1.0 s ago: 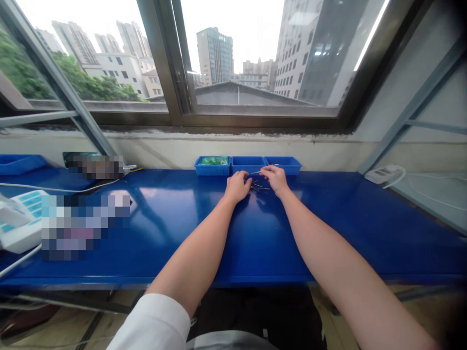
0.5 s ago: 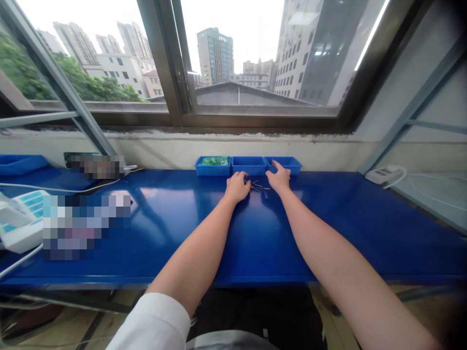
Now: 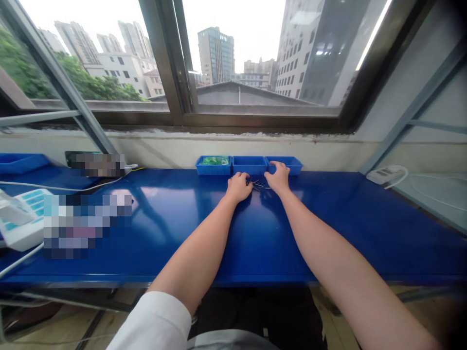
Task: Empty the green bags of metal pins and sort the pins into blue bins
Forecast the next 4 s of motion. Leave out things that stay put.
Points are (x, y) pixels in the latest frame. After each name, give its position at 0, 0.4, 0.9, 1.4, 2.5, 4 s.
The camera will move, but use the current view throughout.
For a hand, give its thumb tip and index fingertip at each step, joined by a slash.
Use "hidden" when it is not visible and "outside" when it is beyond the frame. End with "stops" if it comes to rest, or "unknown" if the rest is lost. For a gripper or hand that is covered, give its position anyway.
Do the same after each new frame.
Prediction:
thin metal pin: (265, 189) (255, 183) (254, 183) (253, 176) (261, 166) hidden
right hand: (267, 173)/(269, 164) (257, 186)/(256, 185) (257, 183)/(255, 185) (256, 176)/(254, 176) (261, 174)/(259, 166) (258, 188)/(255, 183)

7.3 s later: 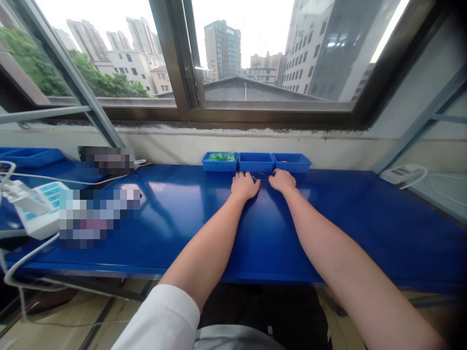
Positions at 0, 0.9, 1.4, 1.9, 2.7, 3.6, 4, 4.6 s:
thin metal pin: hidden hidden hidden hidden hidden (258, 183) (259, 176) (257, 173)
left hand: (259, 180)/(248, 176) (261, 179)/(252, 171) (262, 176)/(263, 174) (255, 171)/(258, 174) (251, 176)/(249, 170) (253, 180)/(251, 175) (255, 174)/(255, 177) (255, 172)/(255, 179)
right hand: (272, 176)/(273, 174) (274, 183)/(272, 181) (261, 172)/(268, 170) (265, 168)/(266, 171) (282, 168)/(286, 156) (261, 183)/(260, 185) (262, 175)/(260, 177) (259, 173)/(261, 174)

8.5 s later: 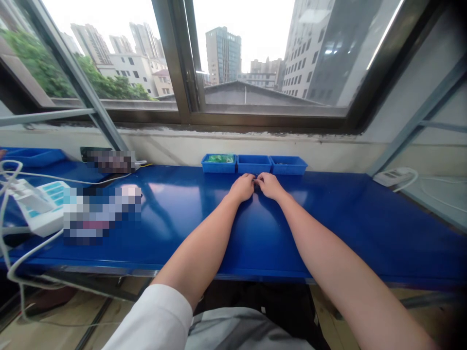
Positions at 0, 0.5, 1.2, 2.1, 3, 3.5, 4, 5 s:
thin metal pin: (255, 179) (256, 175) (274, 164) hidden hidden hidden hidden hidden
thin metal pin: hidden hidden (258, 185) (258, 185) (256, 183) (255, 175) (255, 176) hidden
left hand: (252, 181)/(256, 178) (252, 176)/(253, 178) (245, 177)/(245, 171) (247, 179)/(247, 174) (253, 182)/(253, 182) (253, 179)/(255, 176) (254, 178)/(255, 179) (250, 180)/(250, 175)
right hand: (256, 180)/(256, 183) (257, 175)/(260, 176) (278, 169)/(276, 166) (275, 172)/(282, 157) (257, 182)/(256, 184) (256, 176)/(255, 180) (256, 174)/(257, 177) (263, 175)/(262, 165)

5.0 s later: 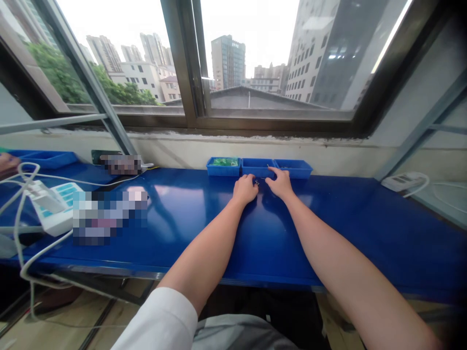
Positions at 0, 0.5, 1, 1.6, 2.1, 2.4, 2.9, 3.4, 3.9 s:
thin metal pin: hidden hidden hidden hidden (262, 184) (263, 184) (259, 180) (266, 173) hidden
right hand: (267, 179)/(267, 169) (266, 180)/(269, 166) (264, 182)/(262, 176) (262, 187)/(255, 184) (263, 185)/(262, 184) (266, 184)/(264, 186) (261, 180)/(261, 180) (269, 176)/(267, 173) (269, 180)/(270, 162)

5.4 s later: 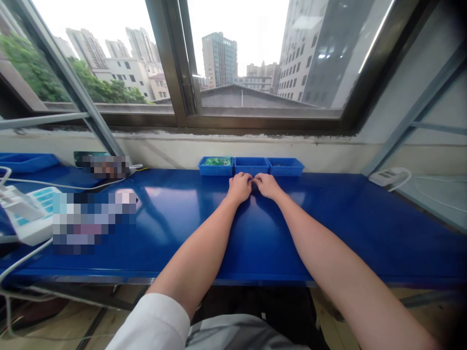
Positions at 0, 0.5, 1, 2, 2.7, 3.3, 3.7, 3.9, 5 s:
left hand: (250, 181)/(253, 179) (249, 181)/(251, 183) (245, 181)/(245, 176) (245, 182)/(246, 180) (249, 184)/(247, 181) (246, 175)/(246, 181) (245, 175)/(247, 178) (245, 176)/(248, 177) (246, 177)/(238, 171)
right hand: (254, 180)/(252, 183) (254, 178)/(255, 180) (259, 176)/(258, 167) (253, 187)/(254, 187) (257, 181)/(256, 183) (255, 181)/(253, 182) (253, 178)/(254, 180) (255, 177)/(254, 178) (273, 172)/(274, 163)

